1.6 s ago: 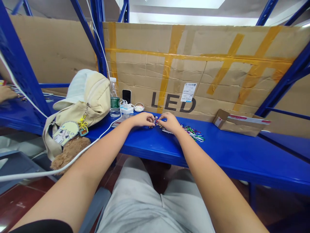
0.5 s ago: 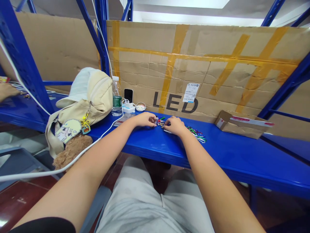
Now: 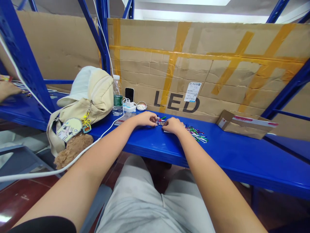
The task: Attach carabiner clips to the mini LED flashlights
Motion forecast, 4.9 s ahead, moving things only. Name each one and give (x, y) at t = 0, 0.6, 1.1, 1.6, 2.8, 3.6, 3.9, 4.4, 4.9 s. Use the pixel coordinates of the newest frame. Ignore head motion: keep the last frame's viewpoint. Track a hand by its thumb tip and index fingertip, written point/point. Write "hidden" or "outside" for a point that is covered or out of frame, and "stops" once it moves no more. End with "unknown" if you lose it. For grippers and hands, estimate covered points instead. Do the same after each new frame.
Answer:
small carabiner clip: hidden hidden hidden hidden hidden (181, 126) (181, 127) (167, 118) (164, 118)
left hand: (156, 126)/(156, 124) (156, 126)/(156, 123) (156, 126)/(156, 124) (156, 127)/(157, 124) (157, 126)/(157, 125) (157, 126)/(157, 125) (157, 126)/(157, 125) (157, 127)/(158, 126) (162, 123)/(158, 126)
right hand: (163, 127)/(164, 127) (161, 118)/(160, 118) (161, 120)/(158, 119) (160, 120)/(158, 120) (182, 129)/(181, 127) (181, 125)/(182, 126) (181, 128)/(183, 128) (171, 119)/(167, 118) (165, 118)/(165, 118)

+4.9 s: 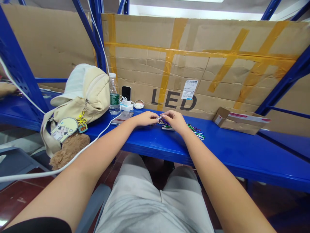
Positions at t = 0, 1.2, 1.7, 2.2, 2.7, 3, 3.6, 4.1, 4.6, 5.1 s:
silver mini LED flashlight: (159, 118) (163, 117) (162, 116) (166, 116) (168, 117) (168, 118) (169, 116) (167, 118) (171, 127) (169, 119)
left hand: (160, 121)/(155, 124) (161, 118)/(161, 119) (162, 117)/(164, 117) (164, 118)/(165, 117) (164, 117)/(167, 117) (167, 120)/(169, 119) (168, 119)/(169, 118) (166, 117)/(159, 123) (149, 112)/(146, 115) (166, 119)/(165, 121)
right hand: (162, 116)/(162, 116) (165, 115)/(167, 119) (165, 113)/(168, 119) (169, 111)/(171, 121) (168, 111)/(172, 122) (169, 111)/(170, 122) (168, 113)/(171, 121) (171, 110)/(171, 122) (174, 117)/(180, 127) (174, 111)/(176, 122)

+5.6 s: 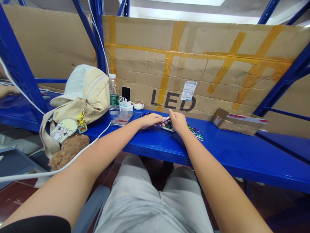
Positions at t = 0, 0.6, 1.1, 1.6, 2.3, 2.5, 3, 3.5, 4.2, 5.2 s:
silver mini LED flashlight: (167, 120) (166, 120) (169, 127) (165, 123) (164, 123) (168, 126) (171, 135) stops
left hand: (168, 118)/(167, 124) (167, 119)/(164, 126) (144, 107)/(144, 110) (168, 123)/(165, 127) (165, 115)/(165, 119) (145, 103)/(147, 105) (144, 117)/(145, 116) (145, 118)/(142, 117) (150, 111)/(148, 112) (159, 127)/(158, 125)
right hand: (169, 110)/(172, 121) (167, 112)/(169, 121) (171, 118)/(174, 127) (167, 115)/(170, 125) (168, 114)/(171, 124) (170, 118)/(173, 127) (171, 122)/(172, 128) (165, 126)/(165, 125) unknown

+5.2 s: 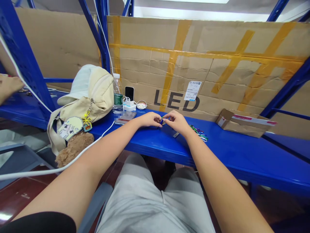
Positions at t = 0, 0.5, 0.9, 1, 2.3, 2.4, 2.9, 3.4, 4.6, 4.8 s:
left hand: (162, 127)/(161, 125) (160, 126)/(161, 123) (159, 125)/(162, 123) (159, 125)/(163, 123) (158, 119)/(159, 118) (158, 119)/(159, 118) (160, 120)/(162, 119) (159, 120)/(163, 118) (159, 120)/(162, 118) (159, 119)/(162, 116)
right hand: (164, 119)/(163, 119) (168, 121)/(166, 119) (165, 126)/(164, 125) (165, 126)/(165, 125) (161, 126)/(162, 127) (161, 126)/(161, 127) (163, 117)/(162, 116) (165, 118)/(164, 115) (167, 121)/(165, 120) (162, 124)/(161, 123)

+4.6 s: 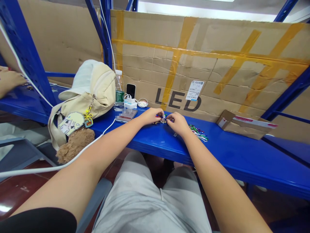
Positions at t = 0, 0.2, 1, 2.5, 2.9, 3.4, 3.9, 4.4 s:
blue mini LED flashlight: hidden hidden (164, 119) (163, 119) (164, 114) (145, 106) (155, 110) (163, 120)
left hand: (160, 118)/(163, 117) (160, 117)/(163, 114) (160, 121)/(163, 119) (162, 122)/(163, 120) (162, 118)/(163, 116) (145, 109)/(145, 107) (155, 113)/(155, 111) (161, 123)/(162, 120)

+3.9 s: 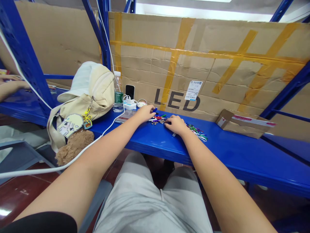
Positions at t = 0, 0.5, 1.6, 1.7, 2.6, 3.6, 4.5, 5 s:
blue mini LED flashlight: (154, 111) (162, 120) (163, 118) (163, 118) (163, 119) (166, 120) (171, 116) (171, 116)
small carabiner clip: hidden hidden hidden hidden (183, 124) (170, 121) (173, 116) (173, 117)
left hand: (154, 114)/(154, 111) (160, 123)/(161, 121) (162, 120)/(162, 119) (163, 121)/(162, 120) (162, 122)/(162, 120) (165, 121)/(168, 120) (167, 116)/(170, 116) (168, 117)/(170, 117)
right hand: (166, 123)/(164, 123) (167, 123)/(166, 124) (181, 113)/(177, 111) (186, 119)/(185, 120) (183, 126)/(184, 126) (170, 122)/(169, 122) (172, 113)/(173, 121) (173, 112)/(174, 123)

